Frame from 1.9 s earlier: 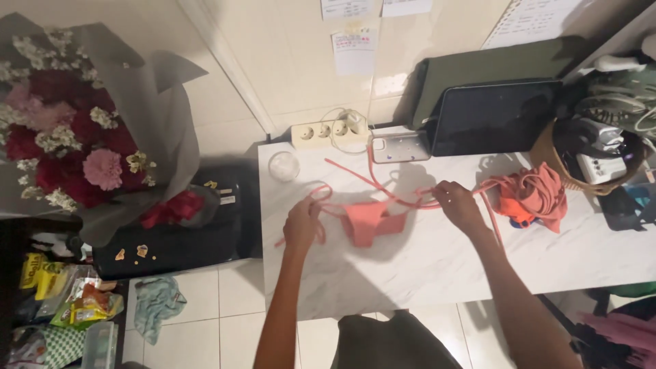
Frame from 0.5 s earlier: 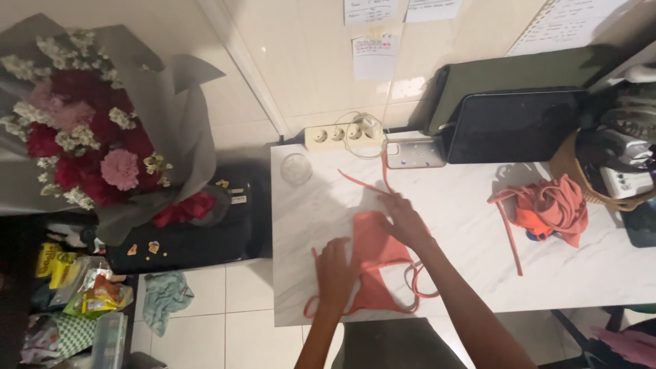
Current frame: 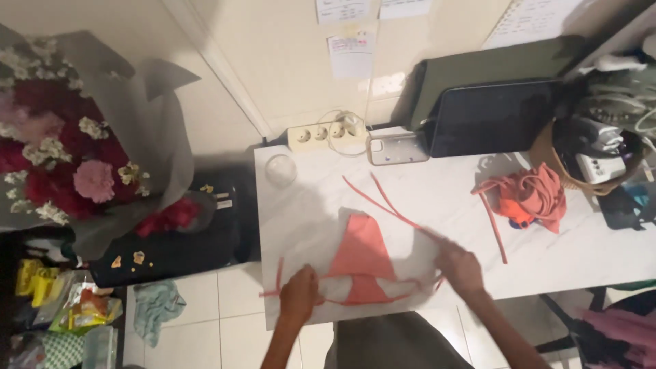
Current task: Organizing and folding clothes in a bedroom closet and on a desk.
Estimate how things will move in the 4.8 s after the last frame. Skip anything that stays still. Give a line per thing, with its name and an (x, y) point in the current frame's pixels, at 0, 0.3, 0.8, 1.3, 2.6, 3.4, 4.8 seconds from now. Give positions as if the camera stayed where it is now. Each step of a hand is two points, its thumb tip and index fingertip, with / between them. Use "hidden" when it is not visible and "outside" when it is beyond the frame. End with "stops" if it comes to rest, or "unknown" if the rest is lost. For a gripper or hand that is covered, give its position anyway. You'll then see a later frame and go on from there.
coral string bikini bottom: (362, 258) (361, 259) (385, 203) (402, 159) (391, 266) (416, 215) (566, 164)
bundle of coral swimwear: (529, 197) (529, 197) (529, 197) (529, 197) (529, 197) (529, 197) (570, 204)
left hand: (314, 279)/(310, 279) (326, 251)/(321, 247) (341, 199)/(354, 190) (326, 179)/(323, 168) (387, 260)/(365, 250) (410, 218)/(400, 187) (578, 175)/(574, 161)
right hand: (438, 260)/(438, 244) (389, 312)/(393, 285) (451, 203)/(450, 192) (472, 178)/(474, 176) (383, 234)/(384, 225) (424, 224)/(413, 220) (632, 188)/(618, 184)

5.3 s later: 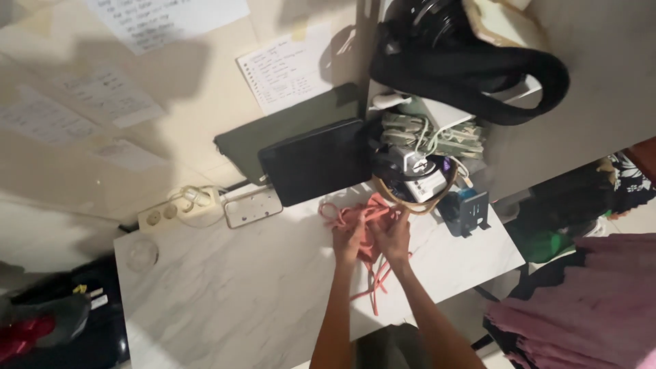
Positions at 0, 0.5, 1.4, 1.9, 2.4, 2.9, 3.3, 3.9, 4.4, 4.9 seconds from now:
bundle of coral swimwear: (370, 228) (392, 264) outside outside outside outside outside outside outside outside
left hand: (360, 217)/(351, 215) (400, 255)/(393, 243) outside outside outside outside outside outside outside outside
right hand: (371, 223)/(395, 206) (406, 260)/(394, 261) outside outside outside outside outside outside outside outside

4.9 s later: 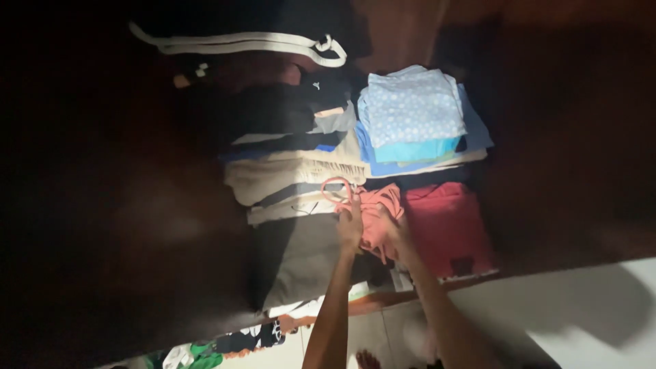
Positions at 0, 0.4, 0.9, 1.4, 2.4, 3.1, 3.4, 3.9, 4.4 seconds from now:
left hand: (356, 197)/(349, 208) (364, 212)/(345, 200) (309, 266)/(299, 241) outside unknown
right hand: (382, 208)/(379, 198) (383, 206)/(402, 190) (374, 251)/(372, 224) outside unknown

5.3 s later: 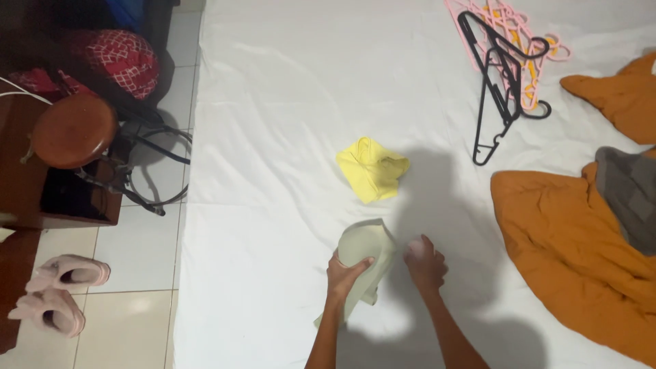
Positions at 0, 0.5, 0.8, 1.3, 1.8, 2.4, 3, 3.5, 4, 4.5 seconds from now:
pale green bra: (365, 254) (364, 263) (326, 293) outside outside outside outside outside outside outside
small pink rolled socks: (415, 251) (411, 276) (381, 317) outside outside outside hidden hidden hidden hidden
left hand: (372, 260)/(359, 247) (372, 280)/(347, 262) (333, 350)/(291, 319) outside outside unknown
right hand: (411, 252)/(427, 238) (398, 275)/(398, 262) (371, 306)/(365, 280) outside outside outside unknown

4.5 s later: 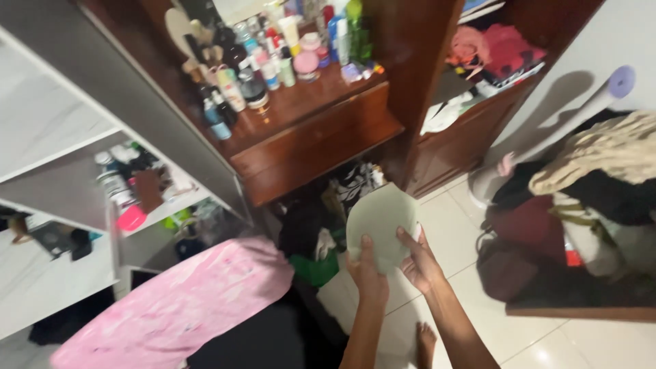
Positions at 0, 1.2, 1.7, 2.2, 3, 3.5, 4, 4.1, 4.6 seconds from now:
pale green bra: (381, 225) (490, 75) (524, 4) outside outside outside outside outside outside
small pink rolled socks: (418, 234) (522, 101) (548, 19) outside (464, 55) (474, 40) (486, 22) stops
left hand: (365, 238)/(361, 228) (483, 84)/(466, 86) (518, 18)/(506, 20) outside outside/(453, 4) outside outside outside outside
right hand: (402, 234)/(403, 219) (519, 86)/(519, 84) (537, 8)/(535, 9) outside (466, 55)/(468, 53) outside outside outside outside

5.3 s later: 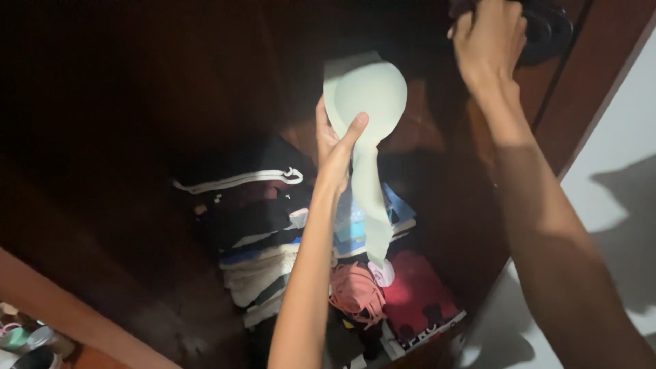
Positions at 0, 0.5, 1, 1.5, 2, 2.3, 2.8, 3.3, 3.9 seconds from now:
pale green bra: (366, 111) (380, 139) (367, 189) (378, 197) (382, 187) (360, 103) (384, 103) (451, 88) (424, 87)
black clothes hanger: hidden (444, 121) (377, 179) (398, 167) (396, 125) (381, 75) (402, 57) (469, 44) (452, 50)
left hand: (367, 116)/(336, 87) (377, 165)/(360, 127) (361, 173)/(359, 164) (389, 148)/(371, 145) (328, 136)/(326, 120) (334, 101)/(318, 76) (339, 99)/(344, 76) (431, 92)/(434, 71) (386, 156)/(367, 127)
right hand: (474, 13)/(469, 8) (476, 151)/(473, 157) (410, 202)/(406, 203) (439, 192)/(434, 198) (427, 134)/(424, 143) (399, 35)/(395, 52) (418, 35)/(422, 36) (484, 28)/(494, 14) (442, 128)/(458, 95)

